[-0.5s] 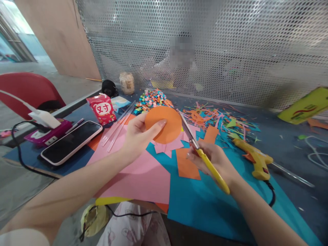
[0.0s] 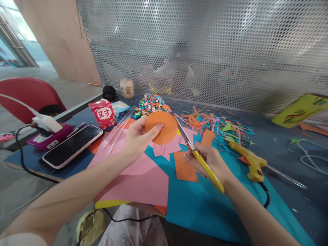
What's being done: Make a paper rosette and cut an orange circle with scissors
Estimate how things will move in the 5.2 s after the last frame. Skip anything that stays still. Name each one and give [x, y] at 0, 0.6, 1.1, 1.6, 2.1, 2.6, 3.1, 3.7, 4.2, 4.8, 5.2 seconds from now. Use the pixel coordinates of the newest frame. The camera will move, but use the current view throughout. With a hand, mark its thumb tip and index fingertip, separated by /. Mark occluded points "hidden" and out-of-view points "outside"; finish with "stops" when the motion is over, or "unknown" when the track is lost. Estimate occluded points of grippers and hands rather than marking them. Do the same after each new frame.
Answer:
orange paper circle: [162, 127] [164, 130] [160, 125] [167, 133] [166, 132] [167, 133] [165, 132] [165, 133] [176, 153] [178, 142] [172, 140]
yellow-handled scissors: [195, 152] [212, 138] [196, 147] [194, 152] [193, 152] [193, 152] [194, 151] [204, 139] [199, 146] [207, 145] [204, 150]
left hand: [163, 124]/[160, 120] [168, 132]/[165, 126] [163, 122]/[160, 122] [170, 130]/[166, 129] [169, 130]/[166, 127] [169, 130]/[166, 128] [169, 129]/[165, 126] [169, 131]/[165, 129] [176, 156]/[174, 151] [178, 138]/[173, 138] [173, 137]/[165, 134]
right hand: [179, 156]/[193, 160] [197, 131]/[206, 139] [181, 149]/[186, 154] [180, 153]/[182, 159] [180, 153]/[183, 160] [181, 152]/[186, 160] [179, 156]/[191, 162] [190, 139]/[204, 147] [180, 149]/[188, 146] [180, 155]/[189, 152] [185, 157]/[189, 153]

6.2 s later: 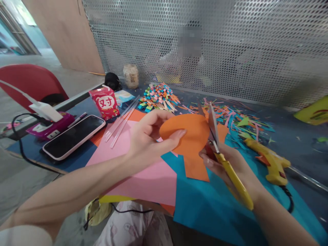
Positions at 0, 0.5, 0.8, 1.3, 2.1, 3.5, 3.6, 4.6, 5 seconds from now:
orange paper circle: [186, 134] [185, 133] [183, 131] [181, 128] [194, 142] [193, 137] [187, 128] [175, 113] [173, 115]
yellow-handled scissors: [219, 154] [218, 154] [218, 154] [216, 152] [223, 140] [232, 139] [230, 141] [207, 159] [207, 159]
left hand: [186, 131]/[173, 123] [186, 130]/[174, 124] [182, 127]/[172, 120] [179, 124]/[172, 118] [197, 147]/[191, 145] [197, 143]/[187, 146] [192, 135]/[181, 140] [190, 126]/[179, 128] [191, 126]/[183, 133]
right hand: [195, 159]/[211, 162] [196, 160]/[200, 158] [196, 161]/[199, 160] [193, 158]/[205, 160] [194, 146]/[199, 139] [193, 150]/[202, 145] [192, 151]/[201, 147] [184, 167]/[189, 159] [187, 168]/[192, 163]

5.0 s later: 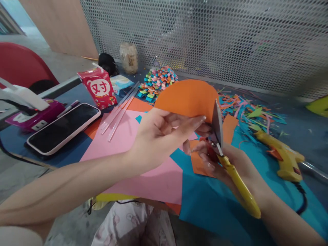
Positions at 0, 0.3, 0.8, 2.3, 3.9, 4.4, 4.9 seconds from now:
left hand: [215, 115]/[202, 125] [218, 117]/[205, 125] [211, 119]/[207, 125] [213, 120]/[206, 124] [212, 121]/[206, 124] [219, 117]/[207, 123] [223, 116]/[208, 123]
right hand: [197, 165]/[202, 159] [196, 167]/[201, 159] [197, 168]/[197, 155] [197, 168]/[196, 156] unknown

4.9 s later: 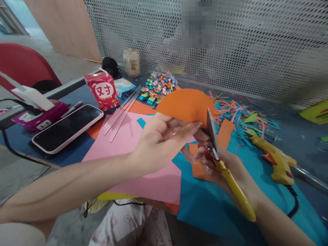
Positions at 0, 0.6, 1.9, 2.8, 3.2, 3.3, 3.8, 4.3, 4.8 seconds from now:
orange paper circle: [187, 107] [186, 105] [192, 113] [196, 119] [193, 113] [192, 111] [191, 106] [188, 103] [184, 101]
yellow-handled scissors: [218, 161] [217, 162] [221, 158] [222, 156] [223, 156] [223, 156] [222, 155] [221, 156] [218, 157]
left hand: [217, 121]/[204, 127] [200, 109]/[193, 109] [199, 118]/[190, 118] [206, 123]/[195, 128] [200, 115]/[191, 120] [198, 113]/[190, 118] [192, 107]/[181, 115] [188, 102]/[178, 111] [186, 96]/[172, 107]
right hand: [199, 190]/[202, 182] [194, 165]/[199, 165] [199, 158]/[199, 162] [197, 157]/[205, 161] [198, 158]/[205, 163] [198, 158]/[207, 164] [197, 159]/[204, 164] [196, 161]/[204, 164] [194, 161]/[202, 165]

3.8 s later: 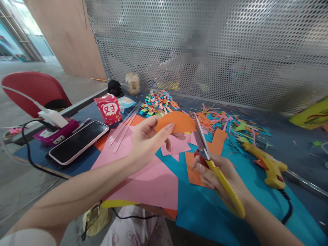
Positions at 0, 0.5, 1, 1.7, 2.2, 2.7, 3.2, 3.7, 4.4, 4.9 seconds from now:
orange paper circle: [177, 122] [174, 120] [171, 119] [171, 116] [171, 116] [173, 116] [178, 122] [176, 120] [171, 121] [169, 121]
left hand: [177, 123]/[170, 129] [174, 120]/[168, 125] [172, 116]/[164, 123] [171, 114]/[164, 118] [172, 115]/[166, 119] [173, 117]/[168, 118] [180, 123]/[174, 128] [176, 123]/[173, 124] [175, 121]/[169, 123] [175, 121]/[170, 119]
right hand: [189, 165]/[197, 170] [187, 166]/[197, 170] [186, 167]/[195, 171] [186, 165]/[196, 172] [185, 169]/[198, 172] [186, 165]/[199, 171] [191, 161]/[199, 170] [188, 163]/[199, 170] [188, 168]/[198, 175] [186, 173]/[198, 175]

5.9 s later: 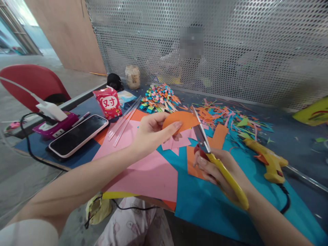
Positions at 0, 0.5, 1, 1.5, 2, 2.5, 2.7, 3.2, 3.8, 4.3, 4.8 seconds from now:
orange paper circle: [181, 121] [179, 117] [177, 115] [173, 112] [175, 114] [172, 112] [171, 111] [171, 113] [173, 113] [180, 117] [180, 116]
yellow-handled scissors: [211, 155] [211, 155] [211, 155] [210, 155] [210, 154] [208, 156] [206, 157] [204, 157] [206, 154] [211, 153] [211, 153]
left hand: [191, 121]/[178, 132] [188, 119]/[176, 125] [182, 116]/[173, 121] [176, 110]/[168, 117] [176, 111]/[169, 118] [176, 106]/[169, 113] [174, 105]/[169, 111] [176, 105]/[169, 113] [177, 108]/[168, 116] [186, 115]/[174, 125] [184, 114]/[173, 121]
right hand: [191, 155]/[198, 165] [192, 155]/[203, 166] [191, 155]/[203, 166] [190, 155]/[204, 167] [191, 156]/[204, 167] [188, 165]/[202, 168] [188, 167]/[201, 168] [187, 164]/[199, 167] [189, 159]/[201, 167] [192, 153]/[202, 165] [191, 154]/[206, 164]

